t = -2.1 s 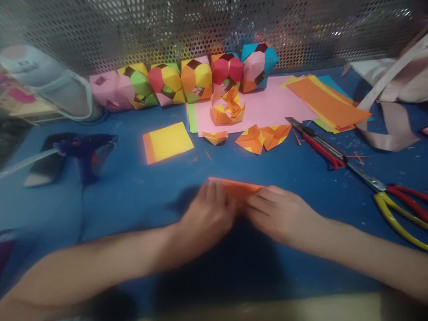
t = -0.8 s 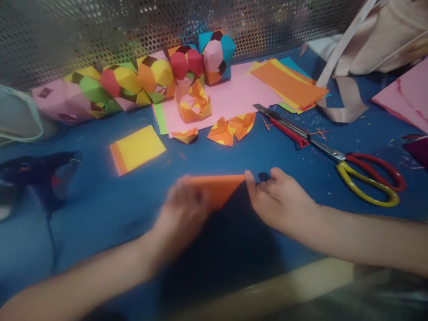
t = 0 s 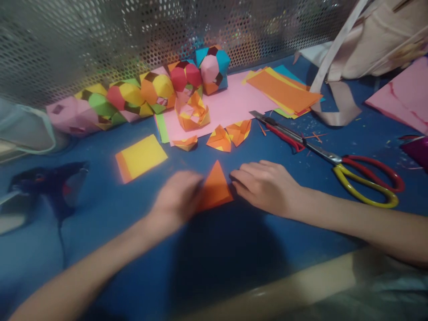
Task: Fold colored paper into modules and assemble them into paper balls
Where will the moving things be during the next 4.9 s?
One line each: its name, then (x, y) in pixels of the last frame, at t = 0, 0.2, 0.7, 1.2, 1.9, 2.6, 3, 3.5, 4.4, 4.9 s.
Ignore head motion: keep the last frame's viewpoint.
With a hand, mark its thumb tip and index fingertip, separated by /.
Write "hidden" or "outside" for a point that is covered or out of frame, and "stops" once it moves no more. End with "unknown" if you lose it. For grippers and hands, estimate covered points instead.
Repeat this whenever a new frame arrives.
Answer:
orange paper square: (215, 189) (217, 190) (210, 196) (216, 182) (219, 183) (247, 183) (264, 188) (254, 185) (266, 200) (272, 207)
scissors with red and yellow handles: (345, 166) (345, 166) (345, 166) (345, 166) (345, 166) (372, 186) (341, 207) (346, 211) (340, 211) (340, 220)
left hand: (201, 189)/(203, 185) (209, 197)/(213, 186) (204, 177)/(192, 156) (217, 162)/(210, 166) (213, 170)/(207, 173) (231, 164)/(234, 165) (247, 168)/(250, 170) (237, 163)/(240, 164) (250, 177)/(254, 181) (258, 182)/(265, 183)
right hand: (235, 180)/(237, 181) (225, 190)/(224, 183) (224, 187)/(216, 172) (231, 176)/(228, 183) (240, 180)/(235, 179) (388, 208)/(365, 184) (337, 224)/(299, 189) (345, 228)/(303, 197) (333, 225)/(295, 198) (327, 233)/(291, 204)

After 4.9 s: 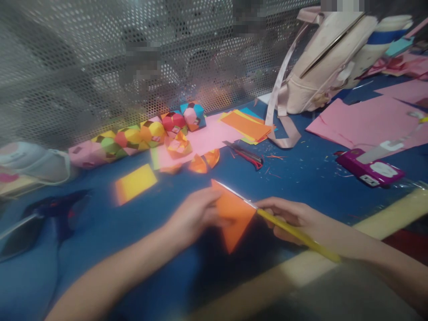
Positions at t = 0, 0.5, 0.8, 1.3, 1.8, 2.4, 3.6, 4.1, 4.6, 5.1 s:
orange paper square: (234, 216) (236, 220) (237, 221) (237, 222) (238, 226) (241, 232) (239, 233) (216, 194) (203, 190) (197, 196)
scissors with red and yellow handles: (270, 218) (271, 221) (271, 222) (271, 225) (272, 217) (274, 224) (280, 172) stops
left hand: (222, 196)/(228, 196) (224, 197)/(229, 199) (225, 198)/(229, 200) (226, 200)/(229, 201) (228, 202)/(234, 201) (232, 207)/(235, 204) (234, 209)/(232, 208) (206, 177)/(210, 177) (191, 186)/(195, 178) (187, 200)/(192, 180)
right hand: (264, 229)/(251, 213) (261, 230)/(250, 216) (259, 232)/(249, 216) (258, 232)/(250, 220) (263, 226)/(256, 212) (266, 232)/(254, 220) (229, 183)/(227, 186) (243, 154)/(246, 162) (208, 178)/(212, 186) (204, 192)/(198, 185)

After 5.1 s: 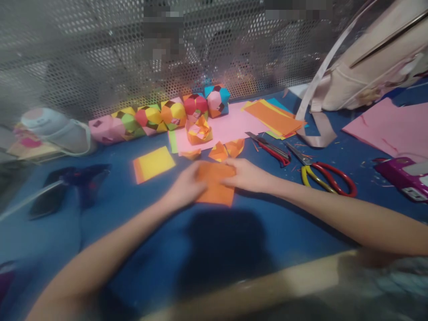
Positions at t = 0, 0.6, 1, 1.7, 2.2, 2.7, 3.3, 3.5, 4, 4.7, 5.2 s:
orange paper square: (216, 184) (220, 189) (224, 190) (227, 191) (228, 198) (228, 193) (215, 181) (216, 184) (213, 181) (216, 192) (217, 196)
left hand: (206, 186)/(212, 167) (207, 187)/(212, 165) (206, 186)/(217, 169) (206, 190)/(221, 180) (212, 194)/(225, 182) (214, 195)/(217, 181) (206, 177)/(206, 173) (207, 180)/(206, 175) (205, 178)/(203, 170) (207, 179)/(213, 176) (211, 184)/(215, 192)
right hand: (224, 181)/(217, 173) (226, 179)/(217, 177) (228, 179)/(215, 176) (234, 174)/(226, 178) (228, 180)/(216, 180) (229, 178)/(221, 175) (222, 171)/(217, 162) (220, 170)/(219, 161) (219, 173)/(219, 160) (218, 174)/(219, 175) (215, 178)/(215, 185)

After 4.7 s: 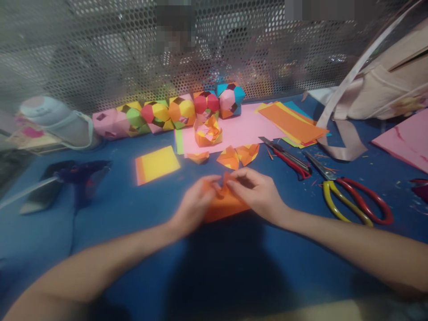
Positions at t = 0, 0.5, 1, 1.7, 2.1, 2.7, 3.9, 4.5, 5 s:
orange paper square: (225, 203) (226, 209) (223, 212) (219, 216) (219, 215) (221, 209) (220, 206) (221, 210) (221, 204)
left hand: (214, 187)/(221, 183) (219, 194)/(223, 203) (221, 194)/(224, 194) (217, 188)/(219, 190) (216, 186)/(217, 191) (219, 192)/(220, 195) (219, 190)/(215, 195) (219, 193)/(218, 198) (214, 193)/(221, 192)
right hand: (228, 183)/(229, 183) (225, 188)/(224, 195) (227, 189)/(221, 195) (225, 192)/(220, 197) (223, 195)/(220, 199) (224, 189)/(222, 191) (223, 191)/(226, 197) (224, 190)/(222, 194) (231, 189)/(221, 196)

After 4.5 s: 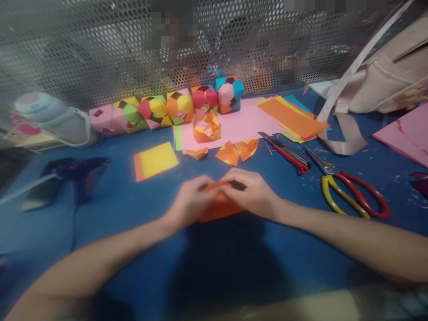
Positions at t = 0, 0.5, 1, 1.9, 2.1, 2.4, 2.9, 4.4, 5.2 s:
orange paper square: (219, 205) (219, 199) (219, 198) (220, 199) (220, 195) (220, 199) (217, 194) (217, 194) (219, 200)
left hand: (217, 189)/(217, 193) (212, 189)/(220, 187) (211, 192)/(219, 186) (220, 186)/(222, 183) (217, 184)/(223, 183) (218, 188)/(224, 181) (216, 182)/(217, 180) (215, 180)/(218, 179) (217, 188)/(217, 190)

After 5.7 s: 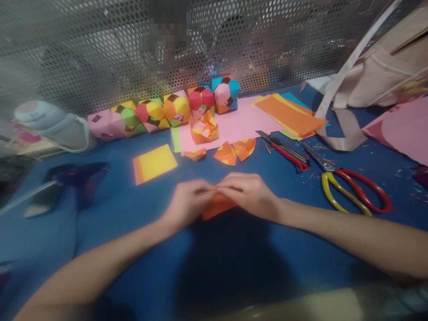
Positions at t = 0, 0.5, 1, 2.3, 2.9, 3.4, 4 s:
orange paper square: (217, 205) (216, 198) (217, 185) (222, 199) stops
left hand: (217, 191)/(217, 196) (206, 191)/(219, 188) (202, 192)/(208, 189) (215, 188)/(207, 190) (213, 188)/(206, 190) (216, 189)/(207, 191) (218, 190)/(210, 192)
right hand: (220, 188)/(214, 192) (222, 184)/(214, 190) (229, 180)/(218, 167) (220, 189)/(234, 193) (230, 185)/(228, 189) (222, 185)/(220, 184) (222, 186)/(222, 190)

